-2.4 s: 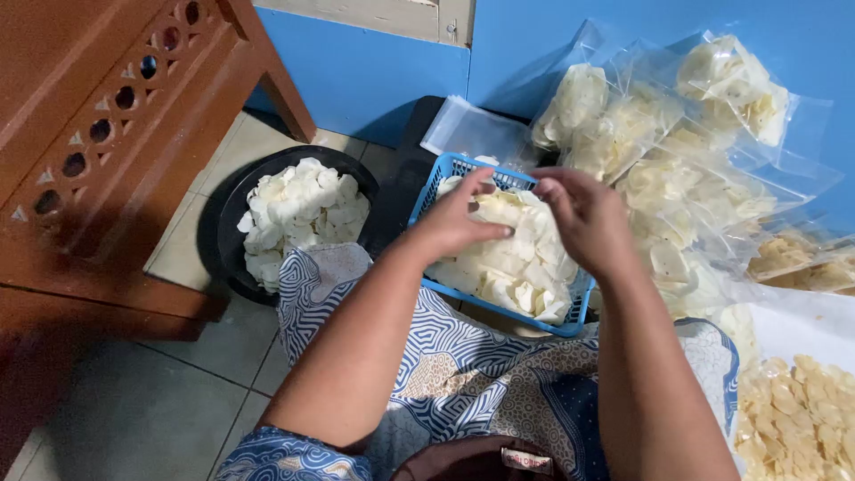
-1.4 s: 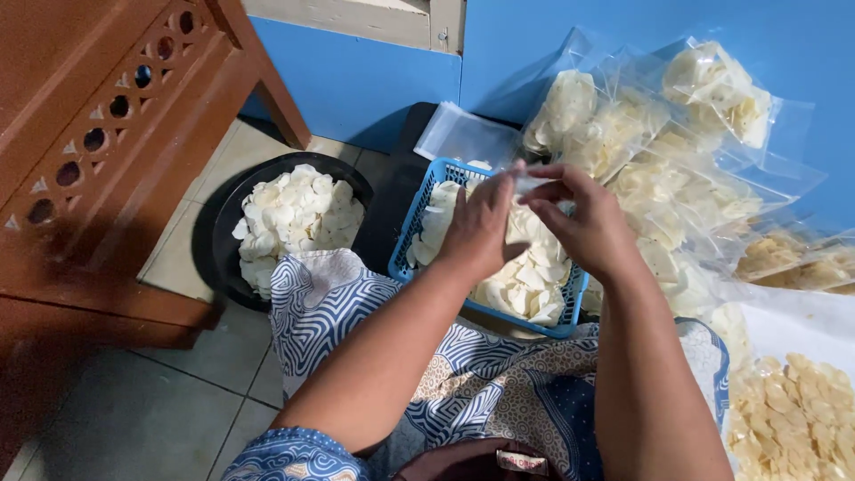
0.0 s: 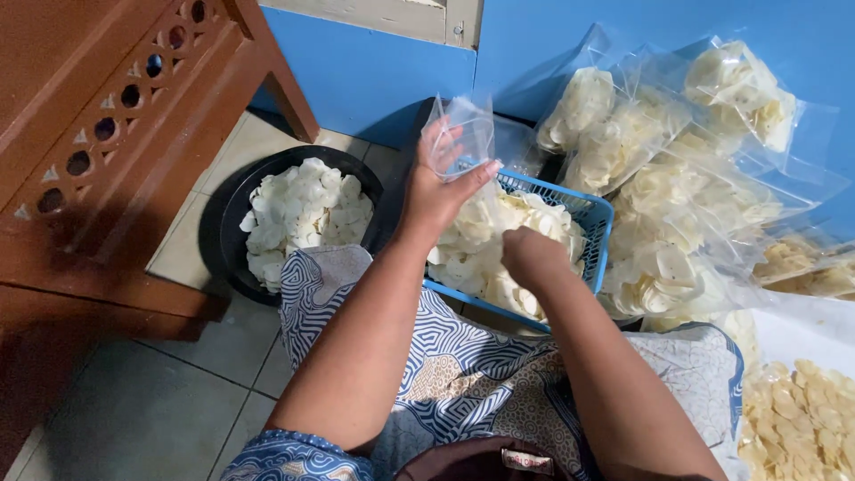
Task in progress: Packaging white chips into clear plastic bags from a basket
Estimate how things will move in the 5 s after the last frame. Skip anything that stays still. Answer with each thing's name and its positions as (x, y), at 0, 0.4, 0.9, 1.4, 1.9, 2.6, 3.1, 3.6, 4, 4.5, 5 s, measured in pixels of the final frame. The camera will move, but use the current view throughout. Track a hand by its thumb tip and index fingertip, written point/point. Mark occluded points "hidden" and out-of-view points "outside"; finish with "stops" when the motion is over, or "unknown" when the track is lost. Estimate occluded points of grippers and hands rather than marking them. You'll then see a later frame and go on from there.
clear plastic bag: (465, 158) (495, 175) (520, 202) (507, 176) (475, 156) (478, 162) (508, 190) (517, 205) (519, 203) (495, 166) (502, 169)
white chip: hidden hidden hidden hidden hidden hidden (607, 136) (532, 200) hidden hidden hidden
left hand: (497, 168)/(445, 118) (515, 201)/(480, 135) (531, 240)/(506, 162) (540, 223)/(482, 129) (505, 178)/(445, 113) (499, 182)/(447, 118) (524, 238)/(501, 140) (534, 260)/(526, 162) (530, 259)/(527, 158) (512, 192)/(478, 112) (514, 197)/(481, 116)
right hand: (506, 256)/(513, 252) (590, 180)/(587, 170) (573, 172)/(556, 156) (535, 199)/(538, 156) (512, 229)/(503, 207) (517, 216)/(523, 216) (609, 150)/(614, 155) (558, 203)/(547, 191) (545, 198)/(533, 199) (549, 174)/(521, 192) (546, 177)/(541, 188)

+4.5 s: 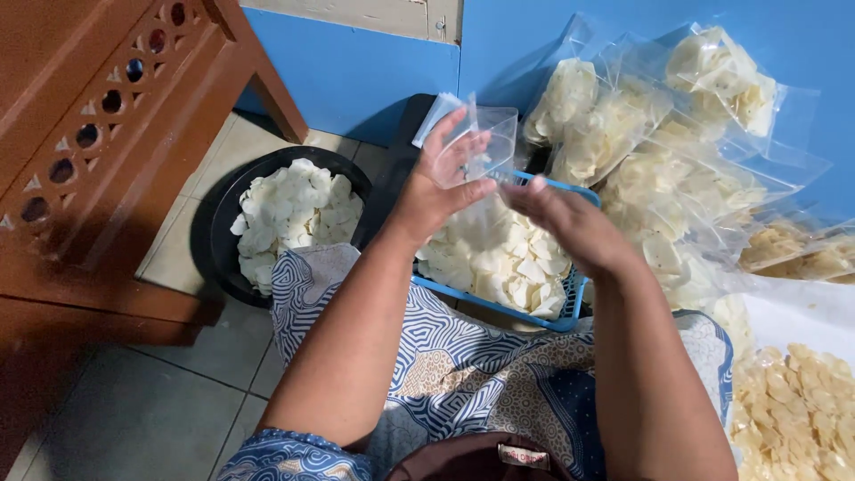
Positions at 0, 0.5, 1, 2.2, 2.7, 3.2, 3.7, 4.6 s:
clear plastic bag: (478, 163) (485, 166) (459, 151) (490, 169) (498, 179) (507, 193) (497, 176) (500, 181)
white chip: hidden hidden hidden (549, 187) (561, 168) hidden hidden hidden
left hand: (496, 189)/(460, 109) (498, 194)/(463, 113) (484, 173)/(433, 106) (513, 209)/(469, 132) (521, 225)/(482, 133) (528, 236)/(500, 141) (518, 218)/(473, 131) (521, 224)/(486, 142)
right hand: (530, 169)/(507, 188) (529, 173)/(527, 184) (506, 250)/(496, 248) (566, 194)/(565, 184) (587, 175)/(589, 166) (538, 168)/(521, 170) (545, 208)/(534, 205) (595, 151)/(616, 135)

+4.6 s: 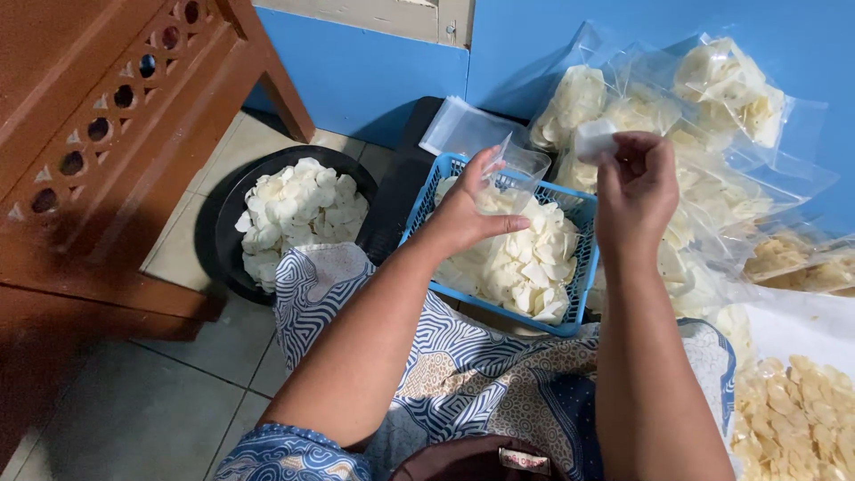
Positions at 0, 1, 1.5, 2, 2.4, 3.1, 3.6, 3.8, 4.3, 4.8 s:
clear plastic bag: (508, 184) (503, 170) (500, 170) (505, 185) (509, 188) (482, 163) (483, 165) (488, 168) (508, 182) (503, 168)
left hand: (528, 229)/(495, 146) (525, 210)/(476, 131) (518, 208)/(476, 140) (527, 232)/(493, 147) (529, 235)/(499, 154) (506, 189)/(460, 137) (505, 188)/(459, 138) (510, 199)/(468, 143) (531, 224)/(499, 147) (527, 205)/(484, 133)
right hand: (603, 158)/(625, 142) (533, 241)/(520, 231) (523, 241)/(520, 243) (598, 161)/(606, 138) (568, 166)/(560, 151) (533, 236)/(537, 205) (536, 230)/(535, 208) (539, 220)/(546, 195) (570, 158)/(590, 122) (592, 151)/(586, 133)

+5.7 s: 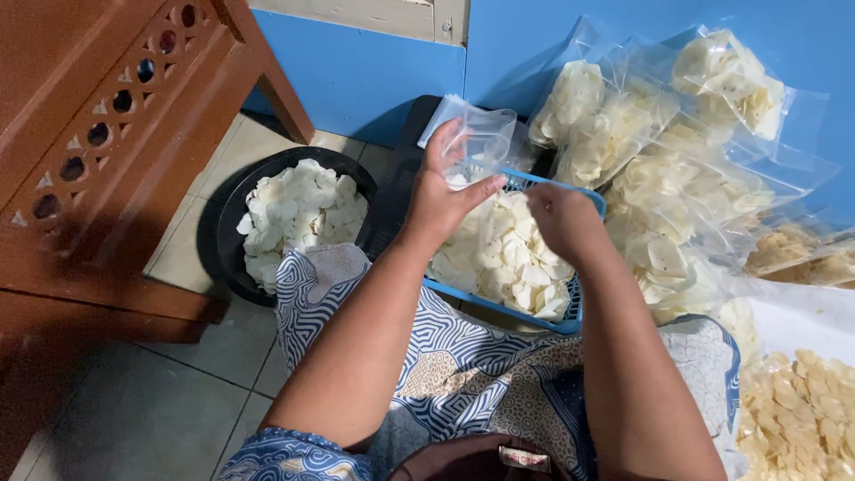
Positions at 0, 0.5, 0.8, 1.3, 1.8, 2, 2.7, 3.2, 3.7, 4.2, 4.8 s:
clear plastic bag: (478, 158) (477, 160) (476, 162) (487, 162) (507, 179) (509, 181) (499, 177) (499, 177) (503, 174) (510, 186) (514, 189)
white chip: hidden hidden hidden (546, 194) (555, 140) (523, 150) hidden hidden hidden hidden hidden
left hand: (503, 184)/(453, 120) (505, 189)/(457, 128) (502, 189)/(455, 131) (513, 194)/(463, 131) (532, 221)/(491, 144) (532, 226)/(494, 144) (523, 214)/(483, 147) (522, 216)/(483, 148) (526, 216)/(485, 146) (532, 228)/(496, 152) (535, 233)/(501, 157)
right hand: (531, 204)/(527, 199) (522, 241)/(515, 239) (535, 234)/(535, 233) (561, 198)/(564, 192) (580, 146)/(582, 150) (555, 151)/(556, 152) (522, 229)/(517, 205) (525, 235)/(532, 211) (572, 170)/(578, 164) (568, 152)/(574, 153) (558, 156)/(554, 161)

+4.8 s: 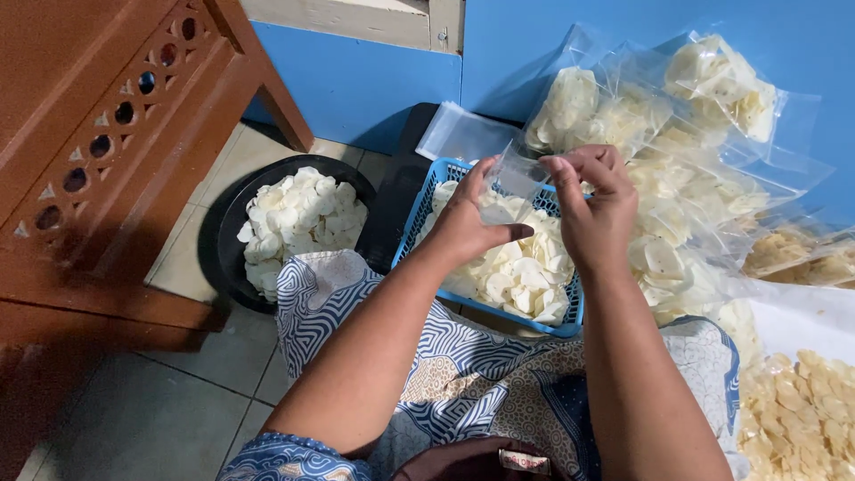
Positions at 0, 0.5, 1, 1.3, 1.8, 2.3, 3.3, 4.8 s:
clear plastic bag: (509, 192) (469, 163) (470, 164) (473, 167) (476, 169) (477, 170) (508, 196) (503, 188)
left hand: (530, 235)/(495, 161) (497, 190)/(449, 138) (497, 193)/(449, 142) (498, 195)/(451, 142) (498, 197)/(453, 145) (501, 199)/(456, 146) (528, 237)/(495, 157) (520, 228)/(485, 163)
right hand: (551, 160)/(547, 164) (530, 221)/(526, 221) (525, 241)/(532, 224) (536, 231)/(537, 223) (550, 222)/(541, 219) (528, 240)/(530, 239) (572, 163)/(551, 155) (588, 155)/(590, 156)

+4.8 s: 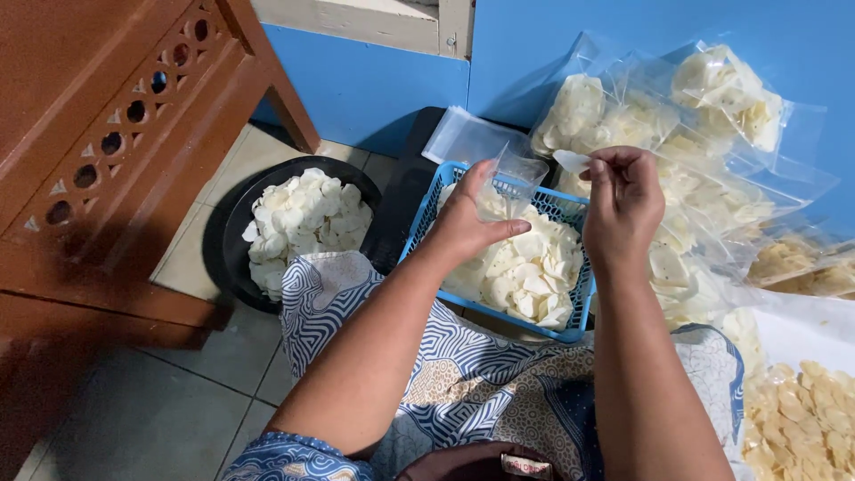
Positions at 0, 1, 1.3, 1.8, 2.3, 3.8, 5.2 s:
clear plastic bag: (510, 190) (506, 188) (506, 188) (507, 189) (508, 196) (465, 162) (505, 192)
white chip: hidden hidden hidden (566, 183) (574, 163) hidden hidden
left hand: (527, 231)/(493, 165) (528, 227)/(490, 162) (530, 228)/(492, 161) (529, 228)/(493, 162) (530, 235)/(494, 165) (497, 184)/(440, 133) (532, 230)/(493, 153)
right hand: (598, 159)/(599, 160) (539, 250)/(533, 236) (537, 242)/(536, 239) (568, 191)/(572, 173) (596, 163)/(609, 149) (516, 253)/(511, 246) (568, 161)/(571, 163)

